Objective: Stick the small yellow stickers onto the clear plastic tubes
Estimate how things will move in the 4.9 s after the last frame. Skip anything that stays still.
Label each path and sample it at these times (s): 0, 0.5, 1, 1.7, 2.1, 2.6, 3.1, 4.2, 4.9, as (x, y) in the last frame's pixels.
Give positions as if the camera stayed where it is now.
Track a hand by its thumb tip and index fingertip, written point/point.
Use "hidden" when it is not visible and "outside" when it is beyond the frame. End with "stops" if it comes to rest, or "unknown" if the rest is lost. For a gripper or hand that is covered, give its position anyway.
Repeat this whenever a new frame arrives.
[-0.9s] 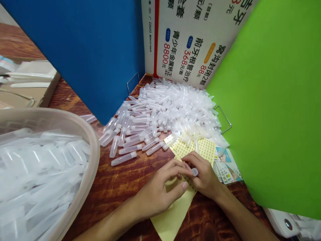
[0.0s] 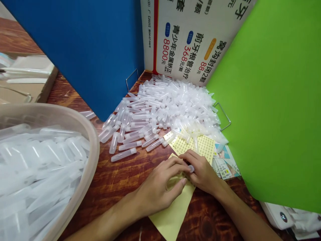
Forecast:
yellow sticker sheet, mostly used: (173, 201) (174, 201) (176, 200) (169, 209) (163, 216) hidden hidden (166, 187) (167, 179)
clear plastic tube with white cap: (191, 169) (190, 168) (190, 167) (187, 179) (187, 176) hidden hidden hidden hidden
clear plastic tube with white cap: (123, 155) (123, 155) (123, 155) (123, 155) (123, 155) (123, 155) (134, 155) (193, 161) (193, 157)
left hand: (185, 180)/(196, 170) (183, 179)/(196, 168) (183, 181)/(198, 167) (190, 183)/(184, 183) (184, 177)/(184, 182) unknown
right hand: (186, 165)/(178, 163) (186, 165)/(178, 163) (186, 164)/(179, 162) (182, 173)/(172, 154) (183, 168)/(171, 153) (33, 161)/(14, 132) (140, 155)/(137, 155) (183, 163)/(183, 171) (180, 160)/(182, 164)

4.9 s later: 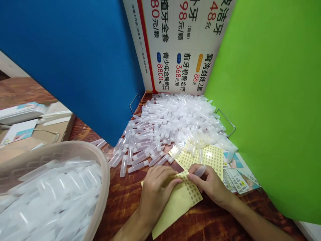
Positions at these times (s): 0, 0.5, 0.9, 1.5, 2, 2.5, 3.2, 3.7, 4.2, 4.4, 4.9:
clear plastic tube with white cap: (200, 172) (199, 171) (199, 172) (203, 167) (190, 181) stops
left hand: (181, 178)/(177, 177) (178, 178)/(178, 179) (175, 177)/(177, 180) (177, 176)/(176, 179) (184, 182)/(177, 183) (186, 185)/(180, 189) (186, 184)/(180, 188) (186, 184)/(181, 183) (186, 183)/(182, 187) stops
right hand: (186, 178)/(190, 181) (187, 174)/(190, 181) (186, 174)/(191, 181) (193, 166)/(195, 164) (192, 185)/(192, 180) (190, 181)/(189, 178) (191, 187)/(198, 182) (191, 184)/(198, 180) stops

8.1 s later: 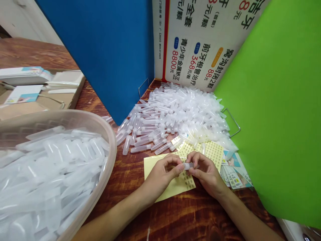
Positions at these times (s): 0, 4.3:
left hand: (188, 165)/(183, 171) (173, 165)/(178, 157)

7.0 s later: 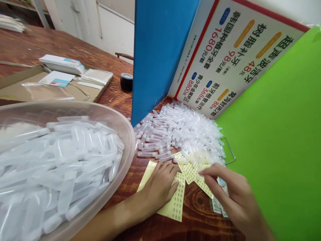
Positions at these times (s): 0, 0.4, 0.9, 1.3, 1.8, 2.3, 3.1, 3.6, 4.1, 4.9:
yellow sticker sheet, mostly used: (163, 191) (163, 201) (162, 206) (169, 204) (172, 209) (171, 210) (173, 205) (171, 204) stops
clear plastic tube with white cap: (200, 169) (199, 169) (197, 170) (197, 189) (201, 187) (201, 189) (199, 181) (192, 188) (190, 185) (190, 185)
left hand: (176, 182)/(181, 173) (175, 184)/(178, 174) (178, 189)/(174, 182) (184, 182)/(180, 182) (185, 183)/(185, 183) (182, 185)/(181, 182) (186, 180)/(181, 184) (196, 187)/(187, 190) (196, 185)/(185, 187) (194, 185)/(185, 188)
right hand: (204, 181)/(199, 186) (198, 169)/(199, 164) (199, 174)/(196, 167) (186, 181)/(182, 178) (187, 182)/(184, 181) (187, 183)/(184, 183) (191, 176)/(191, 172) (188, 185)/(185, 185) (189, 185)/(182, 178) (189, 186)/(182, 177)

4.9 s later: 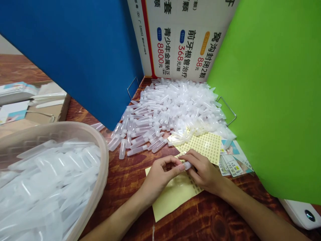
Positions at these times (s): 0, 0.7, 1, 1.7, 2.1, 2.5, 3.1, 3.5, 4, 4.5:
yellow sticker sheet, mostly used: (174, 189) (174, 189) (174, 189) (175, 192) (182, 191) (178, 192) (177, 187) (177, 187) (177, 188) (176, 190)
clear plastic tube with white cap: (187, 165) (187, 172) (191, 167) hidden hidden hidden hidden hidden hidden hidden
clear plastic tube with white cap: (160, 146) (160, 146) (160, 146) (156, 150) (180, 149) (188, 154) (189, 156) (189, 149) (188, 149) (187, 151)
left hand: (188, 166)/(182, 170) (189, 173)/(184, 177) (185, 171)/(184, 178) (189, 181)/(183, 158) (191, 184)/(181, 167) (180, 169)/(178, 167) (178, 165)/(180, 160) (179, 164)/(181, 164) (177, 165)/(180, 164) (175, 167)/(180, 167)
right hand: (188, 164)/(176, 160) (188, 167)/(177, 163) (191, 159)/(181, 154) (157, 149)/(156, 154) (175, 153)/(172, 153) (193, 151)/(186, 154) (190, 158)/(180, 152) (194, 151)/(186, 145) (195, 150)/(188, 148) (192, 154)/(185, 149)

